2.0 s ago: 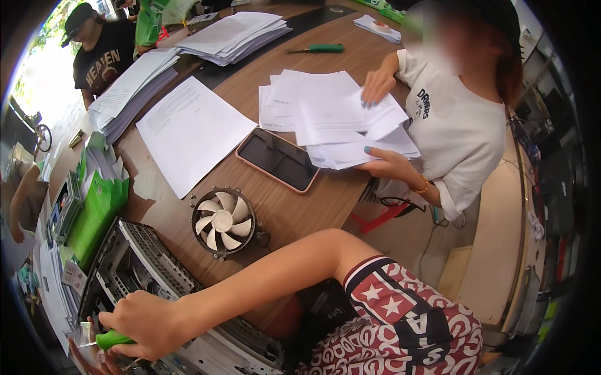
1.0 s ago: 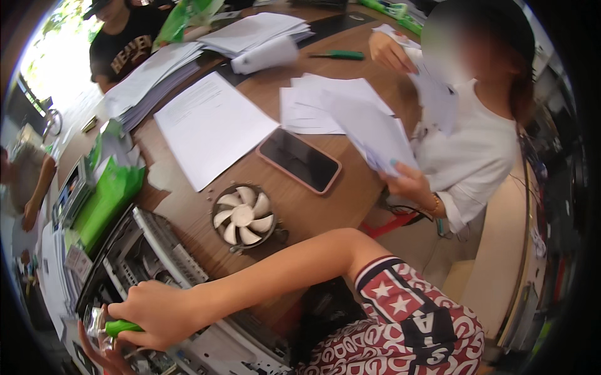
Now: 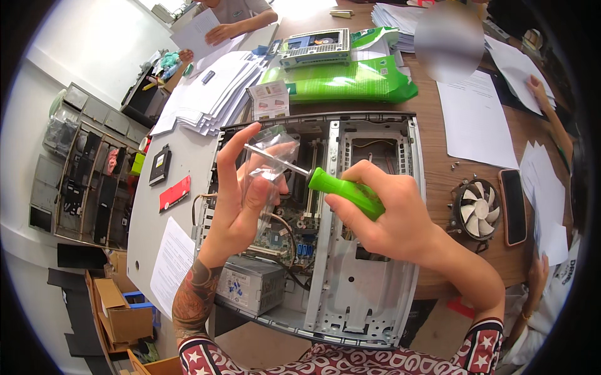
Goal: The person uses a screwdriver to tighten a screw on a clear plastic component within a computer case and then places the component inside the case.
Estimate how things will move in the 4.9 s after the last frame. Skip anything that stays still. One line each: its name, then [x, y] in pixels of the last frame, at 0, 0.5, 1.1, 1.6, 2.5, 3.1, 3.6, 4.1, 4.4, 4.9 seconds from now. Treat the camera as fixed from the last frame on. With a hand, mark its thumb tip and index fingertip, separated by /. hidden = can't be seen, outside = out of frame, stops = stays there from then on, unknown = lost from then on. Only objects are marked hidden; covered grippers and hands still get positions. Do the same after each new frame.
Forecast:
green-handled screwdriver: [324, 182] [338, 180] [339, 179] [333, 180] [338, 190] [352, 190] [356, 179] [359, 172] [364, 163] [355, 156]
clear plastic blister package: [269, 167] [224, 156] [232, 158] [272, 175] [287, 206] [300, 216] [299, 213] [273, 204] [210, 166] [251, 186]
left hand: [261, 177]/[248, 125] [205, 151]/[198, 106] [211, 155]/[213, 112] [274, 192]/[252, 135] [313, 230]/[341, 229] [330, 236]/[353, 231] [322, 235]/[348, 236] [307, 238]/[311, 214] [235, 214]/[181, 151] [199, 160]/[240, 121]
right hand: [333, 206]/[348, 191] [342, 199]/[356, 189] [343, 198]/[358, 186] [339, 200]/[354, 179] [344, 204]/[344, 177] [354, 196]/[356, 171] [357, 191]/[359, 165] [357, 182]/[365, 161] [355, 178]/[365, 157] [352, 177]/[359, 157]

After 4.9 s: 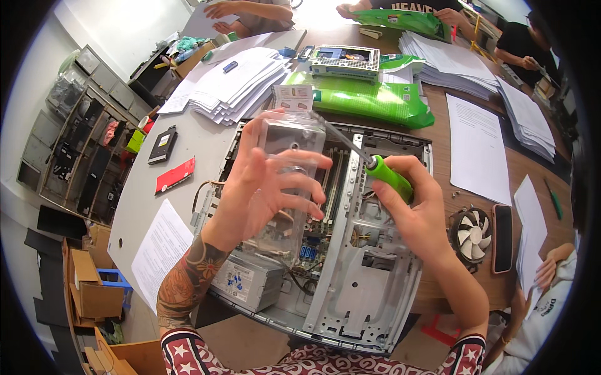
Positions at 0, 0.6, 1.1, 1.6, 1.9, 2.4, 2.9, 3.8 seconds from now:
green-handled screwdriver: [379, 169] [382, 167] [385, 166] [385, 165] [381, 173] [371, 194] [373, 191] [374, 180]
clear plastic blister package: [286, 178] [303, 193] [303, 196] [305, 186] [277, 158] [271, 151] [273, 146] [341, 177]
left hand: [245, 140]/[283, 113] [277, 165]/[294, 133] [302, 178]/[304, 140] [302, 169]/[297, 135] [273, 142]/[263, 115] [258, 145]/[251, 104] [276, 164]/[256, 106] [306, 219]/[340, 169]
right hand: [375, 187]/[382, 170] [379, 184]/[382, 169] [381, 182]/[385, 169] [382, 183]/[386, 170] [378, 190]/[383, 178] [372, 209]/[379, 192] [372, 206]/[379, 191] [372, 197]/[380, 182]

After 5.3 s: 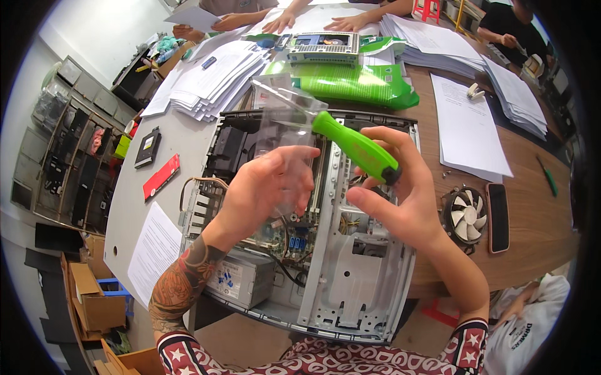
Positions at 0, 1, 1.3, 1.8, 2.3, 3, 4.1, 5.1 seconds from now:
green-handled screwdriver: [331, 128] [263, 94] [267, 91] [200, 84] [224, 76] [289, 36] [246, 80] [240, 69]
clear plastic blister package: [285, 150] [264, 153] [253, 136] [251, 103] [256, 116] [283, 79] [256, 123] [260, 113]
left hand: [276, 156]/[313, 153] [264, 145]/[297, 125] [252, 139]/[285, 117] [252, 121]/[284, 103] [262, 135]/[281, 119] [253, 124]/[264, 123] [241, 118]/[248, 112] [233, 119]/[257, 132]
right hand: [346, 195]/[361, 140] [319, 223]/[329, 175] [287, 211]/[300, 147] [263, 146]/[287, 83] [266, 156]/[290, 106] [310, 118]/[314, 64] [290, 159]/[271, 102] [284, 153]/[280, 100]

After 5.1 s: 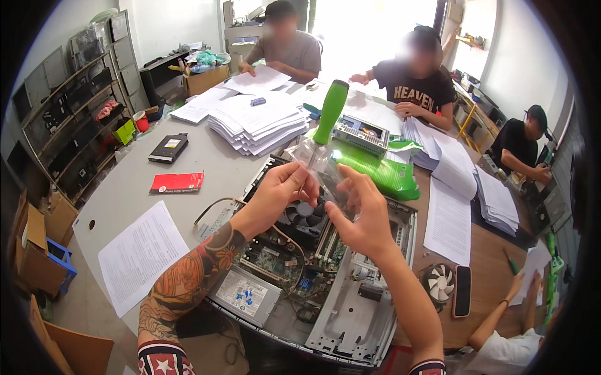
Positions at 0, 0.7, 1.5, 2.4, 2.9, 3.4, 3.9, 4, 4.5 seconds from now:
green-handled screwdriver: [324, 131] [377, 130] [327, 142] [307, 158] [332, 158] [351, 147] [351, 141] [346, 138] [306, 151]
clear plastic blister package: [326, 171] [355, 147] [335, 167] [342, 160] [328, 173] [334, 174] [333, 171] [332, 172] [314, 182]
left hand: [303, 165]/[314, 183] [274, 144]/[295, 150] [309, 184]/[308, 165] [306, 176]/[316, 166] [299, 161]/[294, 148] [297, 168]/[301, 156] [303, 178]/[294, 147] [309, 184]/[304, 156] [313, 180]/[315, 175]
right hand: [332, 206]/[344, 167] [362, 188]/[367, 155] [342, 196]/[357, 168] [352, 197]/[367, 156] [341, 204]/[357, 171] [347, 200]/[363, 172] [348, 199]/[363, 168] [348, 199]/[361, 168] [333, 210]/[344, 174]

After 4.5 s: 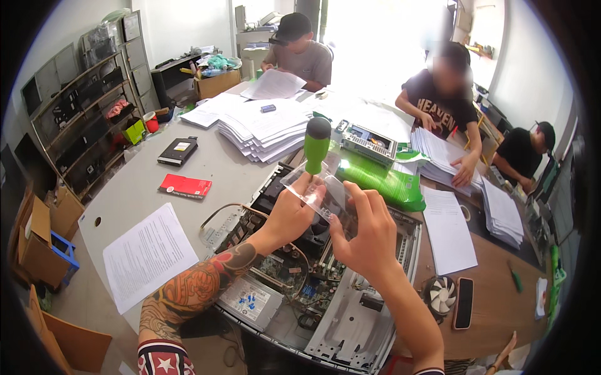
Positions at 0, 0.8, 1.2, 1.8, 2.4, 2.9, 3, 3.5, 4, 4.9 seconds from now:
green-handled screwdriver: [315, 161] [320, 157] [342, 144] [335, 150] [331, 149] [343, 152] [341, 153] [315, 158] [325, 153] [336, 155]
clear plastic blister package: [321, 192] [324, 193] [339, 184] [333, 188] [334, 189] [339, 187] [337, 188] [328, 197] [333, 193] [336, 190]
left hand: [320, 190]/[322, 185] [324, 193]/[325, 187] [328, 195]/[328, 195] [318, 190]/[320, 200] [324, 190]/[326, 197] [309, 176]/[318, 184] [309, 177]/[319, 182] [316, 191]/[320, 188] [315, 188]/[318, 186] [310, 180]/[317, 180]
right hand: [338, 220]/[350, 186] [343, 217]/[353, 182] [349, 210]/[365, 179] [347, 212]/[360, 180] [347, 213]/[360, 183] [348, 211]/[361, 182] [346, 212]/[359, 183] [339, 218]/[351, 186] [342, 216]/[355, 185] [342, 213]/[357, 185]

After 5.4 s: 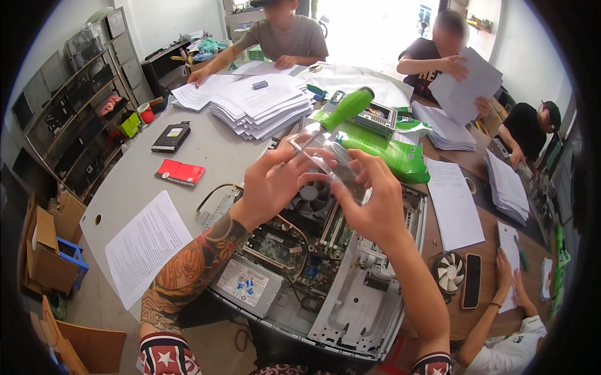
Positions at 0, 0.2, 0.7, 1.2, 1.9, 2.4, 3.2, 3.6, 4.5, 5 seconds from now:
green-handled screwdriver: [332, 120] [341, 121] [306, 134] [319, 144] [321, 144] [325, 145] [329, 146] [327, 152] [333, 153] [332, 155]
clear plastic blister package: [331, 159] [331, 154] [286, 145] [290, 144] [291, 142] [295, 145] [299, 146] [299, 146] [300, 157] [302, 148]
left hand: [284, 138]/[321, 139] [293, 141]/[326, 138] [283, 135]/[311, 132] [297, 148]/[304, 130] [302, 156]/[303, 131] [307, 157]/[305, 138] [298, 146]/[309, 152] [298, 149]/[310, 144] [290, 147]/[314, 147] [306, 156]/[312, 153]
right hand: [338, 186]/[353, 154] [338, 185]/[356, 153] [337, 179]/[362, 145] [346, 176]/[359, 151] [360, 168]/[373, 147] [360, 167]/[371, 144] [360, 168]/[374, 140] [358, 171]/[368, 150] [361, 174]/[376, 149] [366, 168]/[371, 153]

